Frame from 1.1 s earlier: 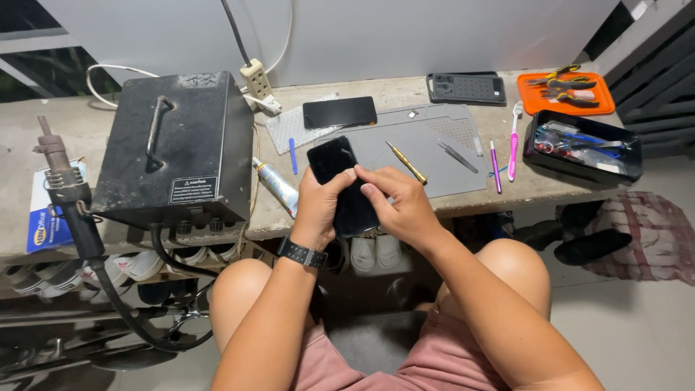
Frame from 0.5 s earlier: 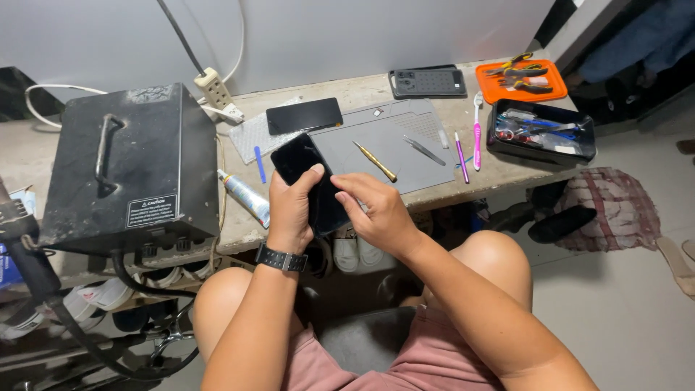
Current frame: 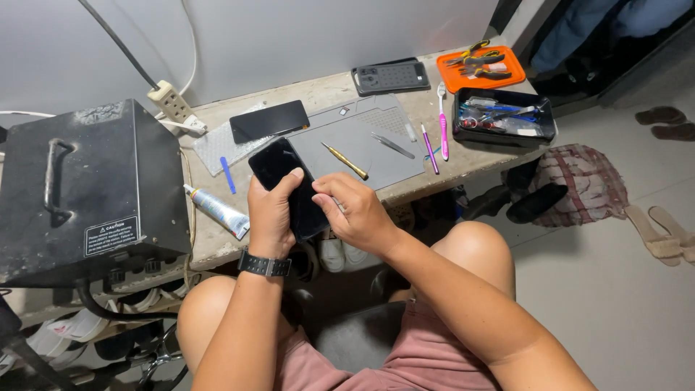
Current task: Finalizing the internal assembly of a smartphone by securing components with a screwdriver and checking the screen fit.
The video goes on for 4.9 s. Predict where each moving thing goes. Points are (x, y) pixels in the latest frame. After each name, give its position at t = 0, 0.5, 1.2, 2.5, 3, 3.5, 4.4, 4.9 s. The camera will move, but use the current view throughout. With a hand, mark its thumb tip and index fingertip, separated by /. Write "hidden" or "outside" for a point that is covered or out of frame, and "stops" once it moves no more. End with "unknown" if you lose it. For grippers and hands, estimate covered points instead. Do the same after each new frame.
black smartphone: (289, 187) (278, 188) (261, 194) (277, 196) (284, 196) (263, 190) (272, 177) (281, 177)
left hand: (303, 164)/(284, 165) (290, 166)/(270, 166) (270, 171)/(250, 172) (287, 179)/(263, 169) (297, 181)/(272, 169) (270, 172)/(250, 168) (302, 184)/(278, 172) (308, 187)/(281, 171)
right hand: (318, 194)/(311, 191) (309, 200)/(296, 180) (296, 204)/(282, 195) (306, 193)/(304, 199) (319, 167)/(312, 199) (304, 215)/(286, 197) (308, 195)/(301, 186) (315, 186)/(313, 192)

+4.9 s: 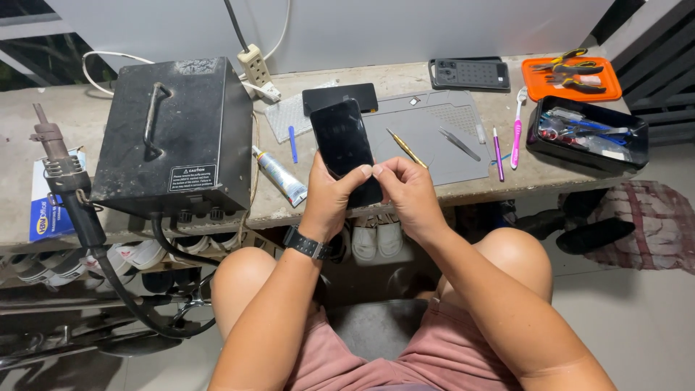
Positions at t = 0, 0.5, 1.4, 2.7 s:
black smartphone: (346, 153) (345, 151) (357, 157) (366, 168)
left hand: (371, 167)/(348, 148) (370, 163)/(345, 144) (378, 168)/(355, 148) (384, 172)/(375, 155)
right hand: (377, 168)/(373, 174) (377, 167)/(372, 168) (384, 157)/(388, 176) (388, 164)/(383, 159)

